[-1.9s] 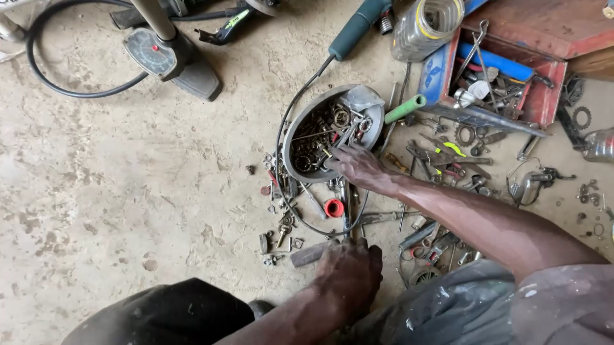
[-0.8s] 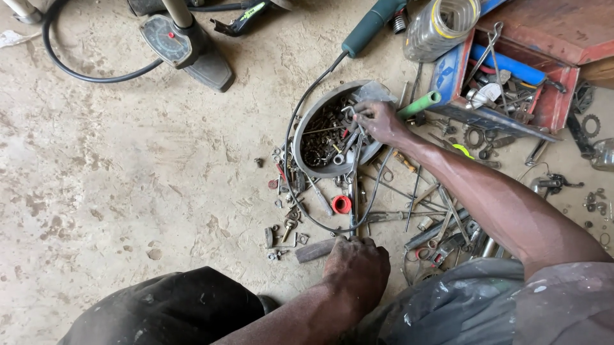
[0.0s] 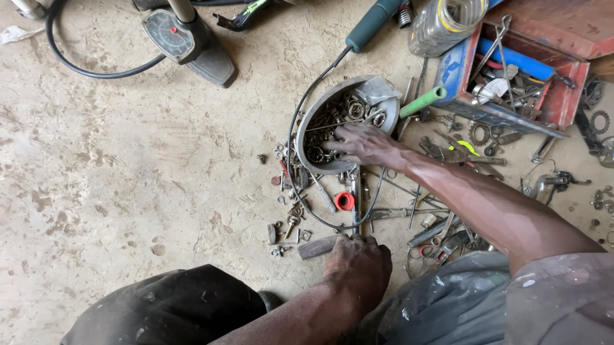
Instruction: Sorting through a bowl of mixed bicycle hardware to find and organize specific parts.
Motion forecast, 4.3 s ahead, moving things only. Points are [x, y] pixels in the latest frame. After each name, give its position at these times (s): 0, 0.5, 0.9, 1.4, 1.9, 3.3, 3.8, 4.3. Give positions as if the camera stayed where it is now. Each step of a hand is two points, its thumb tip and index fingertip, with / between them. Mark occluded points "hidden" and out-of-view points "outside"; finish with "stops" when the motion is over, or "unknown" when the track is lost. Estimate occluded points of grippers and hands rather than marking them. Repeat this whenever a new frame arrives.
left hand: [374, 267]/[373, 257] [376, 273]/[374, 258] [374, 274]/[372, 263] [370, 277]/[370, 259] [374, 278]/[370, 262] [383, 313]/[373, 307] unknown
right hand: [339, 154]/[333, 145] [338, 116]/[332, 104] [349, 104]/[338, 86] [339, 141]/[335, 141] [362, 96]/[355, 92] [355, 105]/[361, 104] [356, 105]/[354, 104] [345, 128]/[343, 129]

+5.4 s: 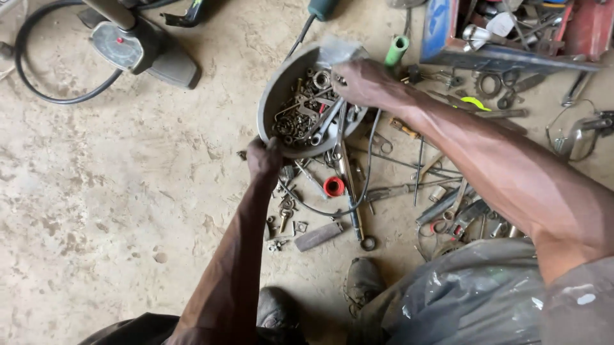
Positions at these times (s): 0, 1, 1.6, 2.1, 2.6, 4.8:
grey plastic bowl of mixed hardware: [312, 101] [221, 121] [214, 117] stops
long silver combination wrench: [341, 129] [256, 144] [240, 138] stops
left hand: [277, 142]/[279, 145] [208, 174]/[204, 181] [119, 59]/[126, 48] [44, 36]/[62, 24] [91, 51]/[94, 39] unknown
right hand: [334, 80]/[331, 82] [328, 84]/[330, 84] [309, 148]/[310, 142] [311, 159]/[312, 154] [303, 162]/[306, 154] unknown

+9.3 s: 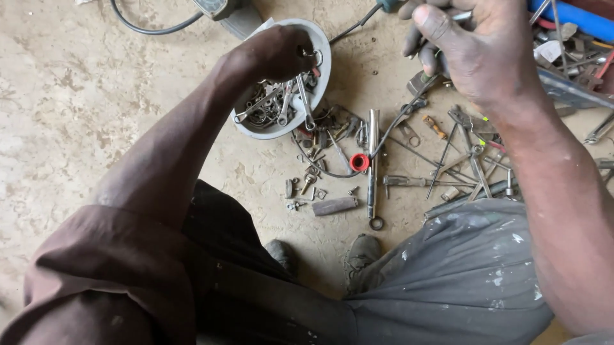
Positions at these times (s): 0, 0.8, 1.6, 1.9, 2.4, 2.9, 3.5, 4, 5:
curved metal brake cable guide tube: [415, 4] [380, 37] [394, 20] [403, 21] [404, 28] [414, 8] [395, 23] [390, 25] [537, 153]
silver Allen key: [460, 16] [427, 34] [440, 30] [448, 30] [454, 27] [452, 40] [431, 55] [425, 58] hidden
left hand: [315, 61]/[312, 59] [362, 22]/[352, 37] outside/[367, 19] outside/[371, 25] [387, 15]/[379, 19] [392, 9]/outside [404, 7]/[398, 16] [399, 10]/[390, 20] [547, 157]/[536, 159]
right hand: [417, 11]/[413, 12] [383, 27]/[378, 25] [395, 35]/[399, 37] [404, 31]/[409, 41] [410, 29]/[407, 44] [417, 20]/[406, 28] [402, 37]/[395, 53] [397, 38]/[394, 54] [456, 266]/[455, 266]

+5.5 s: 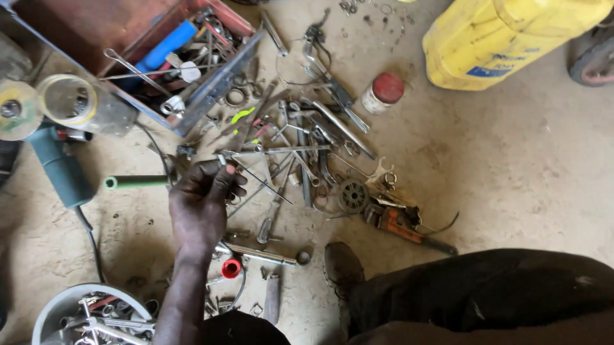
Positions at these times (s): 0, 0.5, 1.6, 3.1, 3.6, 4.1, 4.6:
curved metal brake cable guide tube: [224, 169] [213, 165] [185, 189] [218, 197] [305, 240] [45, 300] outside
silver Allen key: hidden hidden [335, 228] [322, 182] [293, 203] hidden hidden
left hand: [232, 166]/[234, 168] [220, 165]/[217, 156] [195, 185]/[197, 189] [228, 201]/[221, 195] [309, 238]/[311, 229] [75, 297]/[81, 300] outside

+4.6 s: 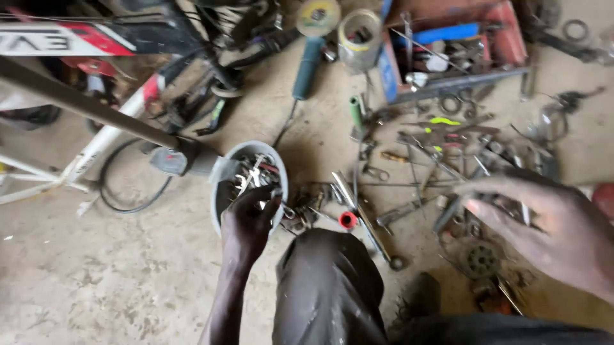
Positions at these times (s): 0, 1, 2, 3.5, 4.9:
curved metal brake cable guide tube: [271, 201] [382, 142] [350, 158] [363, 150] hidden
long chrome metal tube: [362, 216] [402, 207] [280, 99] stops
left hand: [278, 199]/[273, 190] [387, 146]/[386, 149] [353, 165]/[356, 163] [366, 156]/[372, 155] [231, 199]/[226, 201]
right hand: [477, 214]/[461, 192] [411, 221]/[409, 217] [332, 182]/[333, 185] [425, 181]/[426, 185] [330, 225]/[336, 221]

